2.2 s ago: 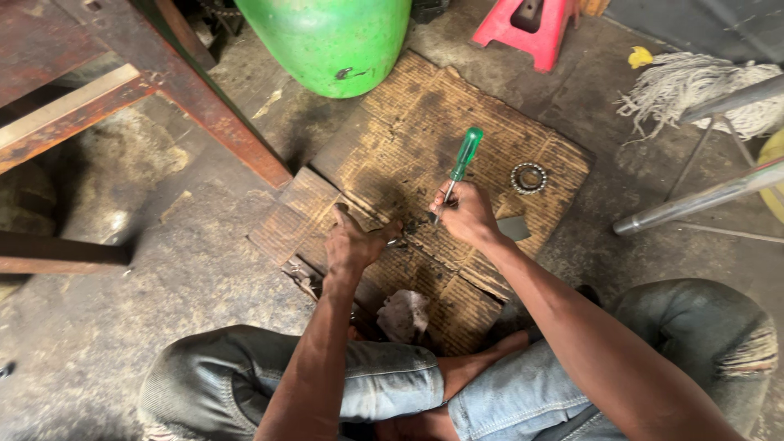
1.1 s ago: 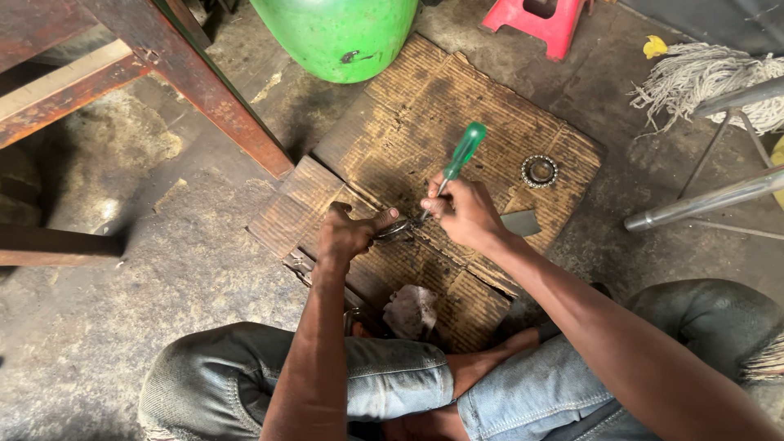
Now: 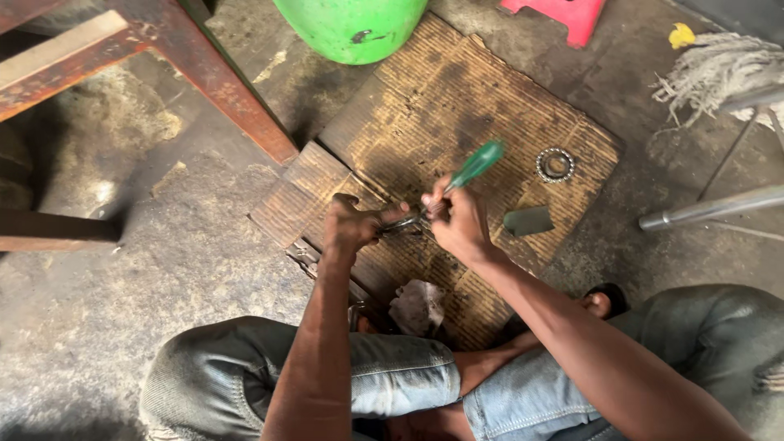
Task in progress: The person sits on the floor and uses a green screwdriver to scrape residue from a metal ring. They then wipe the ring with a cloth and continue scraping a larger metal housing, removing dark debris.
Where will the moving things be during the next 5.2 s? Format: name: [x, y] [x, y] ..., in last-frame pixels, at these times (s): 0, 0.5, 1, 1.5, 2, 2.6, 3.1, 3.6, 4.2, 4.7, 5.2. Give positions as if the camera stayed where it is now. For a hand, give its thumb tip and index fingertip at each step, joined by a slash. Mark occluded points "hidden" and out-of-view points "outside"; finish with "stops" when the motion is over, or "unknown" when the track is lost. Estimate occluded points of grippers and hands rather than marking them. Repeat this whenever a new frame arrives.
green-handled screwdriver: [461, 179] [482, 159] [437, 192] [477, 160] [460, 169] [432, 185] [472, 169] [457, 163] [435, 178] [454, 173] [446, 172]
round metal housing ring: [399, 223] [398, 219] [398, 227] [394, 221] [383, 221] [386, 229] [395, 223] stops
left hand: [360, 208]/[390, 193] [384, 208]/[381, 224] [389, 222]/[393, 219] [383, 211]/[370, 200] [371, 212]/[359, 206] [391, 214]/[382, 211] [403, 209]/[360, 192] [394, 210]/[347, 186] [394, 210]/[337, 194] [399, 212]/[319, 199] [394, 210]/[330, 197]
right hand: [436, 187]/[439, 190] [441, 190]/[443, 190] [436, 203]/[429, 203] [435, 189]/[440, 189] [432, 199]/[430, 195] [420, 218]/[410, 200] [451, 200]/[444, 185] [434, 188]/[427, 183] [428, 192]/[418, 194] [435, 195]/[426, 195] [430, 198]/[423, 197]

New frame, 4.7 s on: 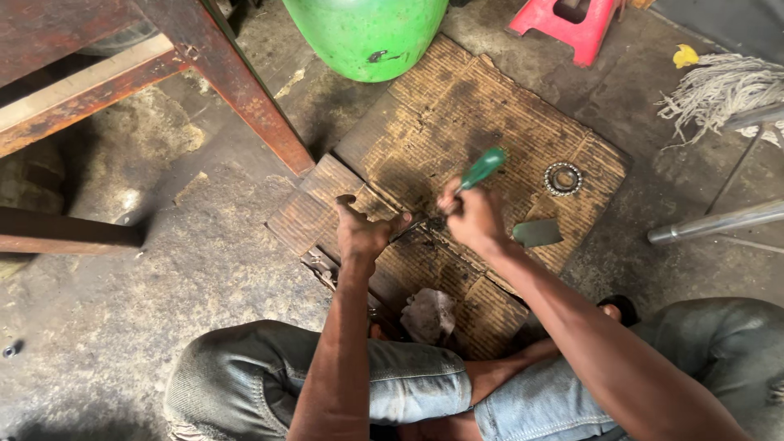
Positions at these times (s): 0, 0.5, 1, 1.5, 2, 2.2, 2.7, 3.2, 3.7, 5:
green-handled screwdriver: [467, 181] [460, 180] [469, 184] [458, 190] [461, 182] [450, 193] [454, 183] [493, 166] [547, 137] [522, 156]
round metal housing ring: [404, 229] [404, 230] [403, 229] [404, 229] [405, 230] [402, 229] [410, 223] [402, 229] [423, 206] [443, 204]
left hand: [414, 217]/[335, 204] [408, 216]/[345, 203] [410, 213]/[352, 203] [408, 219]/[350, 209] [410, 213]/[358, 206] [403, 197]/[352, 195] [420, 216]/[357, 196] [416, 216]/[359, 201] [408, 209]/[399, 175] [433, 213]/[409, 179]
right hand: [448, 202]/[439, 202] [443, 205]/[437, 204] [444, 202]/[440, 205] [442, 208]/[438, 211] [447, 204]/[437, 202] [445, 211]/[437, 210] [435, 208]/[431, 208] [466, 197]/[464, 196] [505, 160]/[511, 153] [494, 170]/[502, 172]

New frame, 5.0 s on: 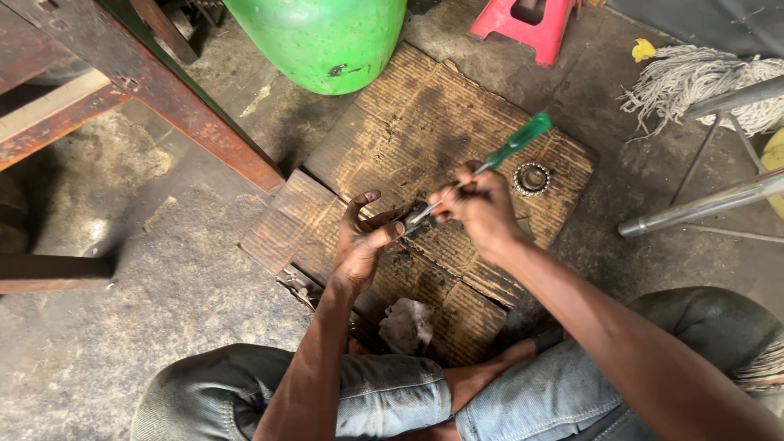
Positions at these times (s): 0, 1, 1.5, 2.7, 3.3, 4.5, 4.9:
green-handled screwdriver: [483, 167] [481, 173] [491, 158] [489, 173] [464, 187] [453, 219] [465, 200]
round metal housing ring: [412, 218] [406, 216] [406, 226] [411, 230] [411, 234] [399, 234] [393, 227]
left hand: [401, 229]/[377, 195] [392, 218]/[379, 197] [384, 212]/[414, 213] [382, 215]/[432, 222] [385, 220]/[425, 224] [373, 220]/[418, 221] [363, 220]/[397, 209]
right hand: [457, 181]/[464, 184] [450, 183]/[456, 186] [446, 185]/[452, 180] [442, 190]/[448, 186] [417, 224]/[425, 221] [442, 232]/[436, 236] [432, 223]/[434, 227]

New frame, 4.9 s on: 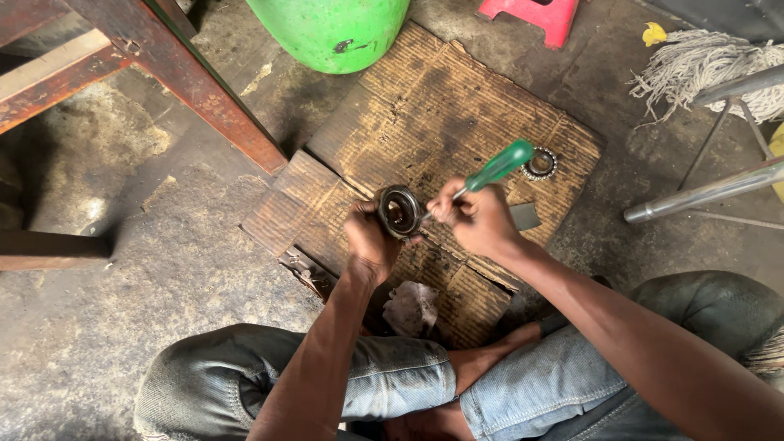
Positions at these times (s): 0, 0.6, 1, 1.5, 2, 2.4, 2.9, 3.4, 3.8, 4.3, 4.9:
green-handled screwdriver: [474, 184] [470, 181] [474, 183] [462, 193] [468, 195] [472, 201] [478, 224] [477, 231] [482, 212] [496, 196] [508, 201]
round metal housing ring: [399, 211] [396, 213] [397, 214] [403, 220] [413, 232] [417, 237] [407, 231] [404, 231] [400, 224] [406, 230] [397, 223]
left hand: [370, 202]/[404, 193] [373, 208]/[394, 182] [371, 209]/[394, 185] [370, 208]/[400, 202] [389, 208]/[431, 217] [396, 208]/[434, 227] [386, 208]/[421, 217] [382, 205]/[418, 218] [373, 203]/[407, 200] [379, 205]/[419, 211] [371, 205]/[387, 206]
right hand: [440, 207]/[442, 210] [425, 210]/[434, 207] [428, 209]/[436, 205] [429, 203]/[431, 204] [428, 207]/[432, 207] [429, 211]/[437, 219] [414, 239]/[435, 243] [448, 226]/[448, 242] [435, 228]/[444, 229] [434, 205]/[444, 209] [444, 190]/[450, 190]

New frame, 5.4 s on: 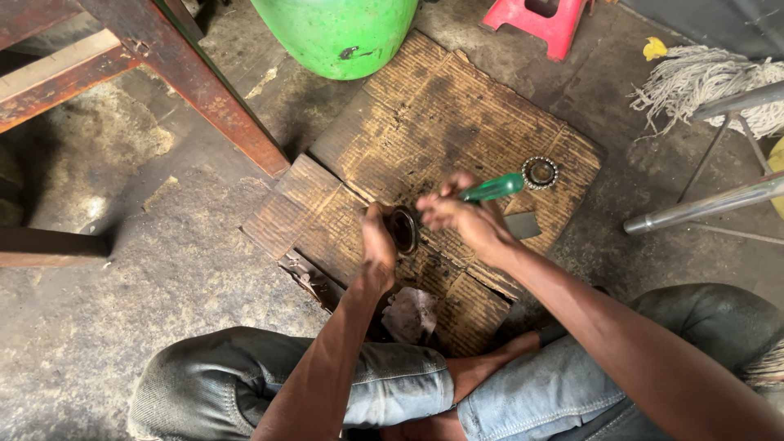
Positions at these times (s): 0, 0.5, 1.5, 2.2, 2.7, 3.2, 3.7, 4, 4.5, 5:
green-handled screwdriver: [472, 194] [496, 177] [483, 159] [477, 161] [492, 157] [477, 164] [471, 162] [469, 162] [454, 174] [452, 177]
left hand: [386, 211]/[389, 214] [387, 214]/[390, 192] [399, 207]/[412, 198] [394, 205]/[411, 204] [396, 207]/[416, 203] [396, 206]/[415, 201] [395, 206]/[414, 207] [397, 208]/[415, 208] [392, 206]/[421, 208] [398, 206]/[435, 210]
right hand: [443, 192]/[446, 195] [457, 177]/[455, 163] [443, 180]/[453, 168] [431, 192]/[443, 179] [439, 185]/[452, 175] [430, 195]/[442, 180] [421, 203]/[432, 189] [421, 201]/[432, 190] [410, 208]/[422, 198] [415, 215]/[422, 208]

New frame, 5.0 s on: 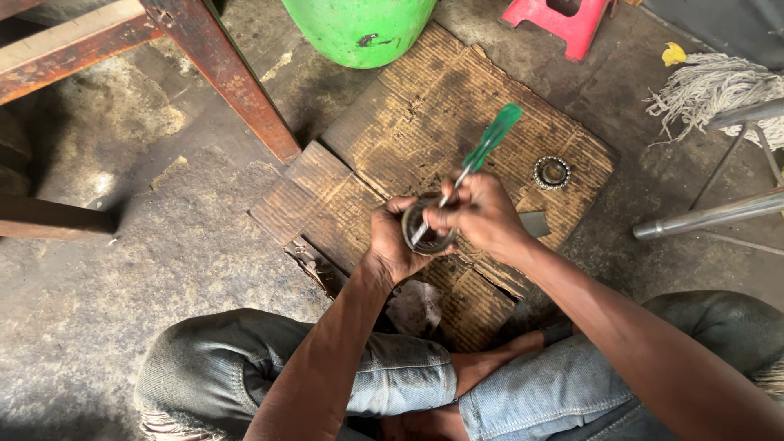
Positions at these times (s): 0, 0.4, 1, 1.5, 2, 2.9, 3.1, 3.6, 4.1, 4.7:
green-handled screwdriver: [469, 168] [461, 180] [452, 183] [513, 152] [512, 155] [503, 138] [493, 132] [493, 139] [479, 132] [503, 155]
round metal housing ring: [428, 225] [422, 224] [415, 221] [417, 212] [420, 213] [420, 222] [429, 232] [431, 233] [434, 238] [423, 223]
left hand: [411, 195]/[448, 201] [406, 198]/[439, 203] [403, 191]/[436, 195] [393, 187]/[426, 181] [403, 190]/[430, 177] [406, 191]/[447, 195] [417, 195]/[453, 208] [424, 201]/[451, 211] [432, 209]/[448, 216] [403, 192]/[439, 194]
right hand: [430, 205]/[437, 198] [429, 216]/[438, 211] [433, 221]/[437, 216] [471, 166]/[473, 167] [468, 164]/[473, 166] [460, 172]/[465, 167] [462, 170]/[467, 165] [454, 177]/[460, 169] [447, 179]/[449, 168] [466, 175]/[469, 175]

